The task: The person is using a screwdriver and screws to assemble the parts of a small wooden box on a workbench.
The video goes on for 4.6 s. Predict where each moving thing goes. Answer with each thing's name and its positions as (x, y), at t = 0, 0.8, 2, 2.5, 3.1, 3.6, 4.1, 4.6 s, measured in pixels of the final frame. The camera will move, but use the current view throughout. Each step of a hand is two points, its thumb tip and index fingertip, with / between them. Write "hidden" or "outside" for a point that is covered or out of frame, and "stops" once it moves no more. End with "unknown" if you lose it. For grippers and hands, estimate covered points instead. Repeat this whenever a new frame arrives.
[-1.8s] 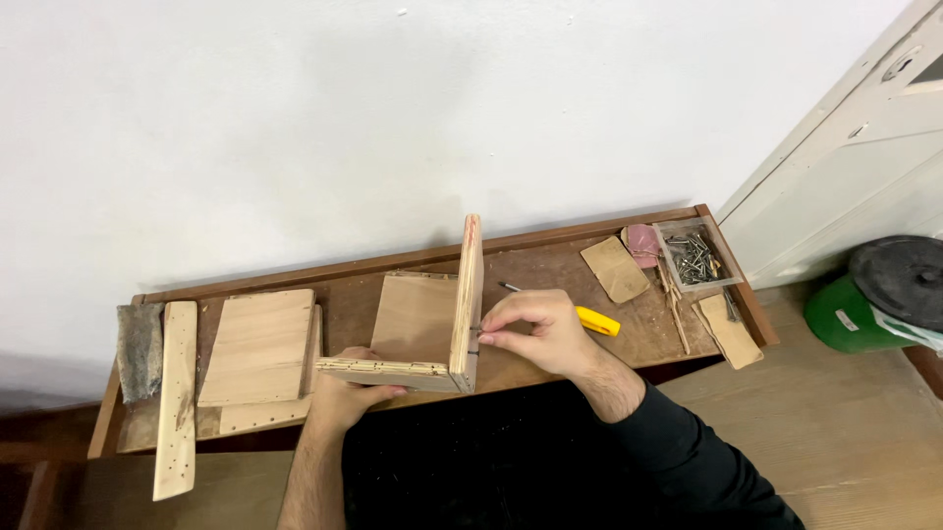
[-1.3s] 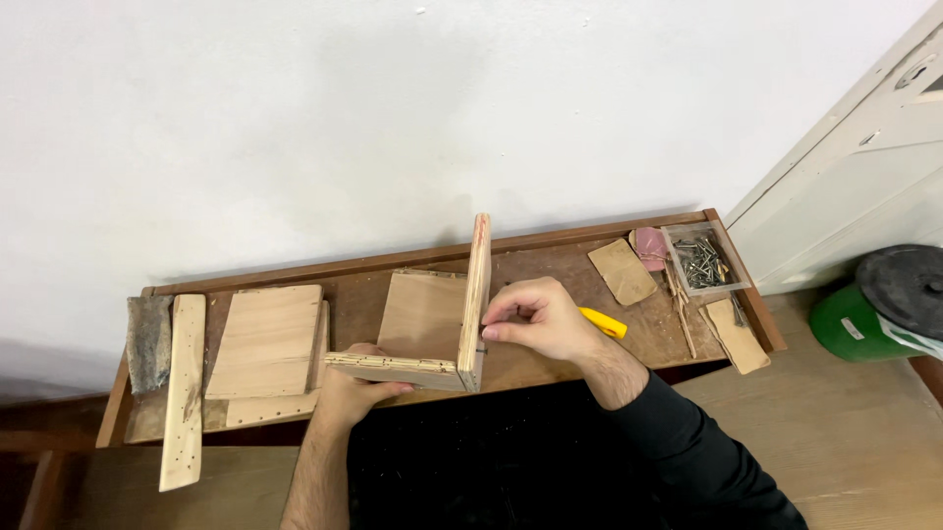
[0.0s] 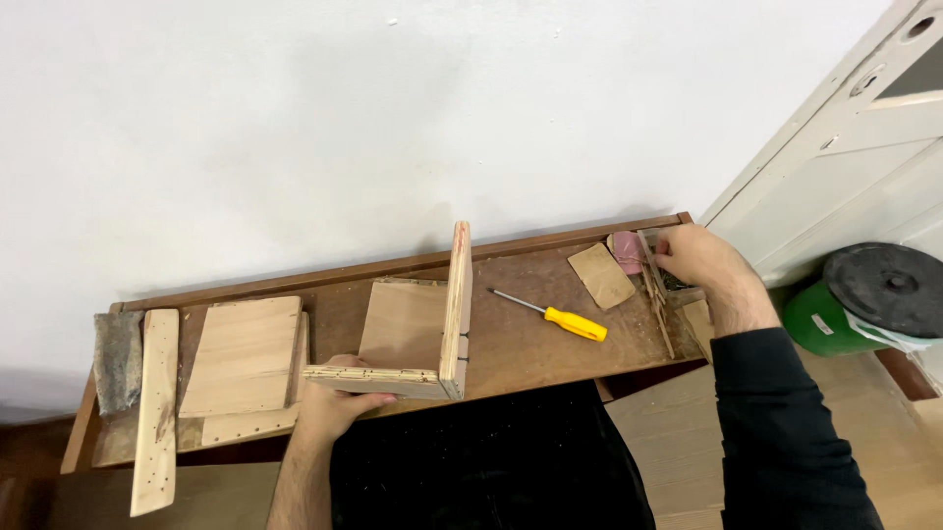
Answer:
partly assembled wooden box: (415, 333) (413, 334) (400, 335) (352, 352) stops
plain plywood panel: (243, 356) (243, 356) (243, 356) (243, 356) (234, 338) (213, 359) (262, 318) (285, 327)
small dark screw: hidden (500, 246) (466, 257) (450, 258) (429, 259) (429, 259) (429, 259) hidden
left hand: (393, 399)/(370, 377) (393, 400)/(368, 383) (396, 398)/(370, 383) (290, 388)/(273, 353) (277, 355)/(162, 331) (203, 423)/(214, 315) (211, 386)/(175, 302) (76, 404)/(209, 296)
right hand: (665, 256)/(663, 262) (496, 253)/(500, 246) (482, 254)/(482, 258) (533, 352)/(529, 355) (533, 402)/(533, 401) (349, 477)/(342, 429) (365, 386)/(362, 356) (382, 315)/(366, 310)

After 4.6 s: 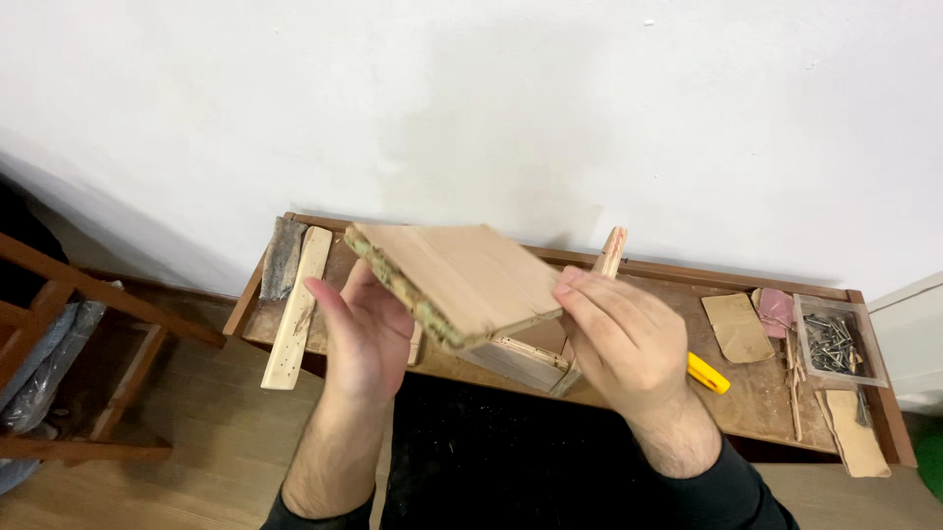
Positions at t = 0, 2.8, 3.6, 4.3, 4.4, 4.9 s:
plain plywood panel: (463, 280) (481, 268) (540, 255) (538, 250) (533, 256) (514, 264)
left hand: (302, 287)/(404, 232) (460, 289)/(437, 256) (522, 294)/(530, 251) (526, 245)/(480, 185) (520, 236)/(513, 200) (515, 244)/(503, 222)
right hand: (559, 296)/(552, 287) outside (581, 319)/(536, 246) (583, 281)/(592, 233) (592, 294)/(596, 246) (615, 348)/(611, 338)

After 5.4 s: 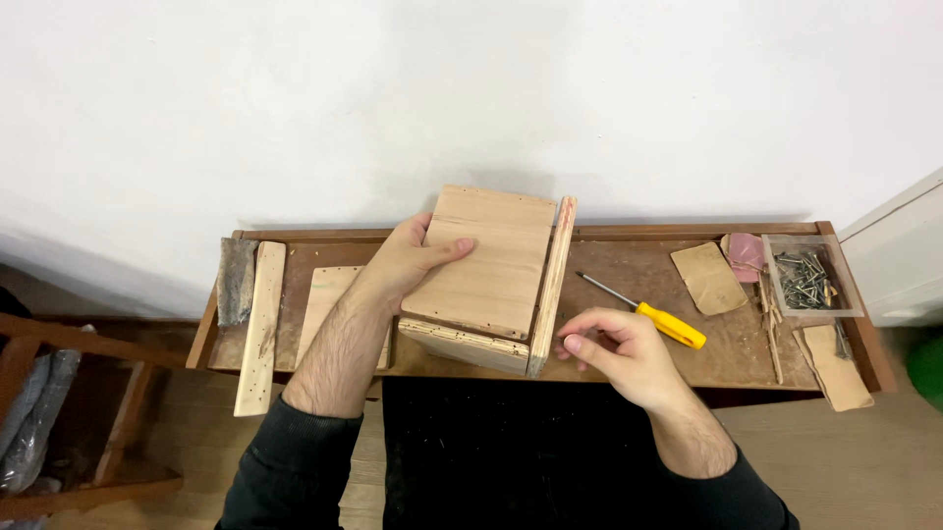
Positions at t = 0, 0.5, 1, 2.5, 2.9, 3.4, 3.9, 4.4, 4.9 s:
yellow-handled screwdriver: (645, 311) (645, 311) (645, 311) (645, 311) (645, 311) (639, 312) (685, 322) (684, 363) (673, 368)
right hand: (566, 341)/(558, 337) (564, 342)/(578, 306) (573, 324)/(566, 311) (564, 326)/(582, 232) (561, 328)/(584, 231) (657, 332)/(664, 297) (740, 331)/(733, 314) (752, 382)/(740, 355) (728, 409)/(739, 365)

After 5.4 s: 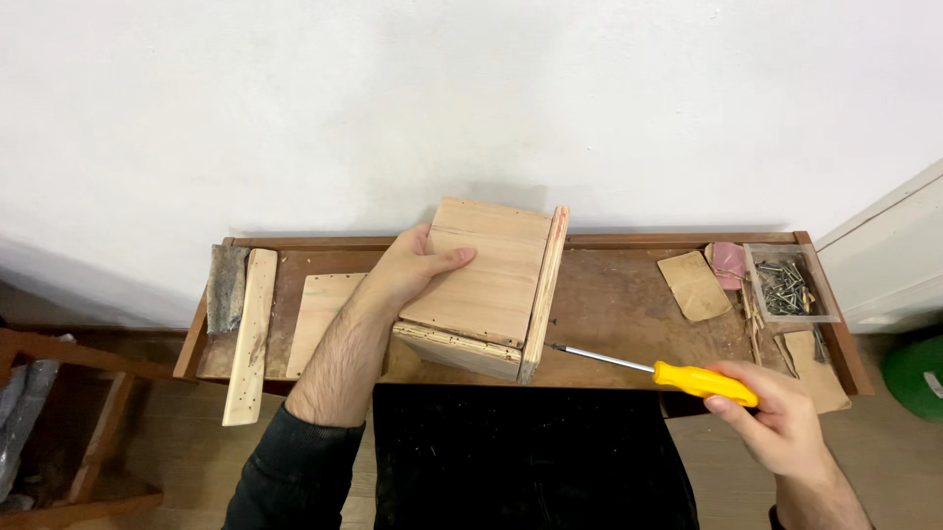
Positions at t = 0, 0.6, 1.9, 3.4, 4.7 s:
right hand: (711, 402)/(710, 371) (671, 405)/(691, 373) (672, 388)/(687, 361) (668, 392)/(681, 362) (668, 373)/(676, 399)

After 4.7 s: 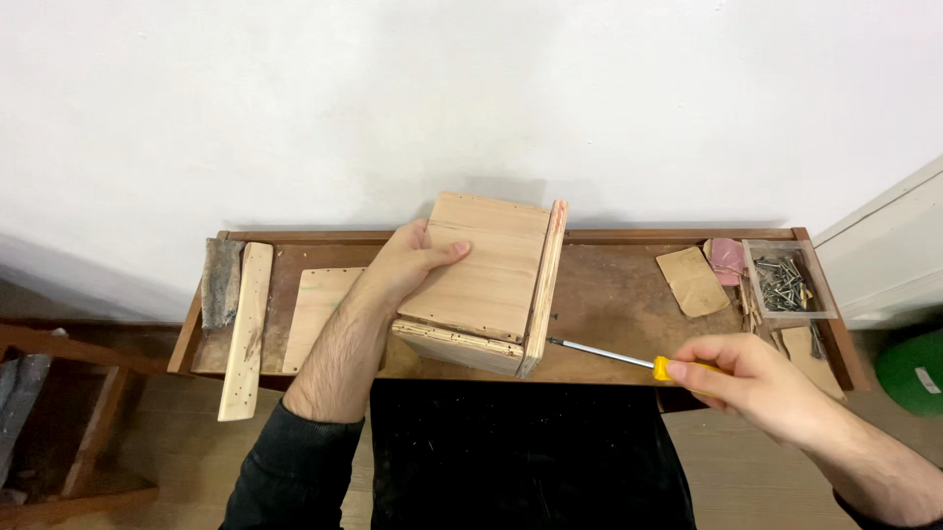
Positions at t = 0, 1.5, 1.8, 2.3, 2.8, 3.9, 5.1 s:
yellow-handled screwdriver: (662, 368) (655, 368) (663, 368) (655, 370) (653, 370) (652, 377) (643, 370)
left hand: (469, 245)/(469, 229) (466, 245)/(462, 230) (469, 245)/(468, 227) (467, 244)/(467, 230) (468, 245)/(467, 230) (475, 243)/(472, 228) (492, 249)/(429, 251)
right hand: (667, 368)/(675, 395) (658, 372)/(659, 386) (680, 373)/(679, 355) (668, 403)/(668, 370) (659, 373)/(661, 399) (672, 403)/(663, 382) (655, 410)/(657, 372)

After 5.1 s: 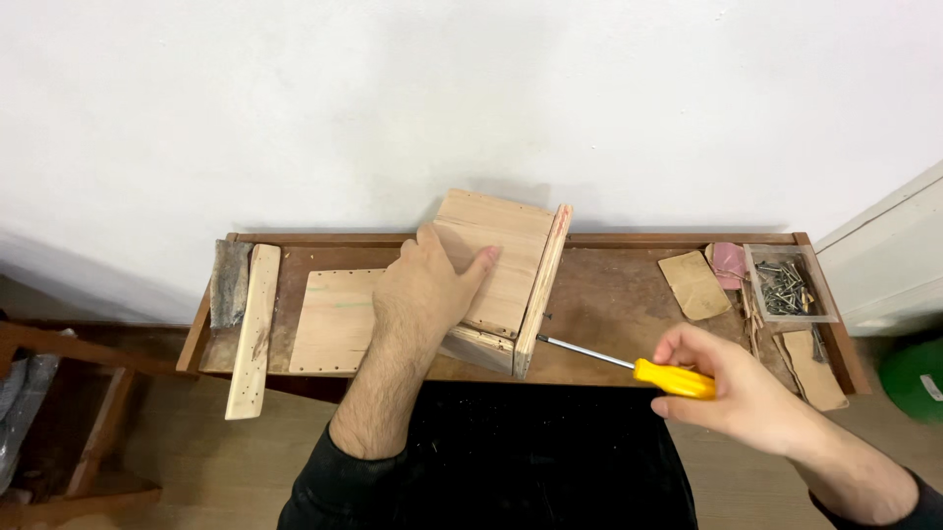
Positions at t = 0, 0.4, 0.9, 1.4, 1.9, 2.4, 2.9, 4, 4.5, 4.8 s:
yellow-handled screwdriver: (644, 370) (642, 372) (646, 372) (640, 371) (639, 376) (646, 382) (657, 364) (649, 362) (651, 359) (655, 352)
right hand: (656, 409)/(658, 371) (654, 392)/(655, 368) (658, 383)/(662, 362) (647, 396)/(650, 380) (646, 375)/(643, 400) (647, 400)/(661, 373) (661, 381)/(673, 355) (656, 361)/(648, 381) (662, 374)/(656, 344) (688, 379)/(684, 352)

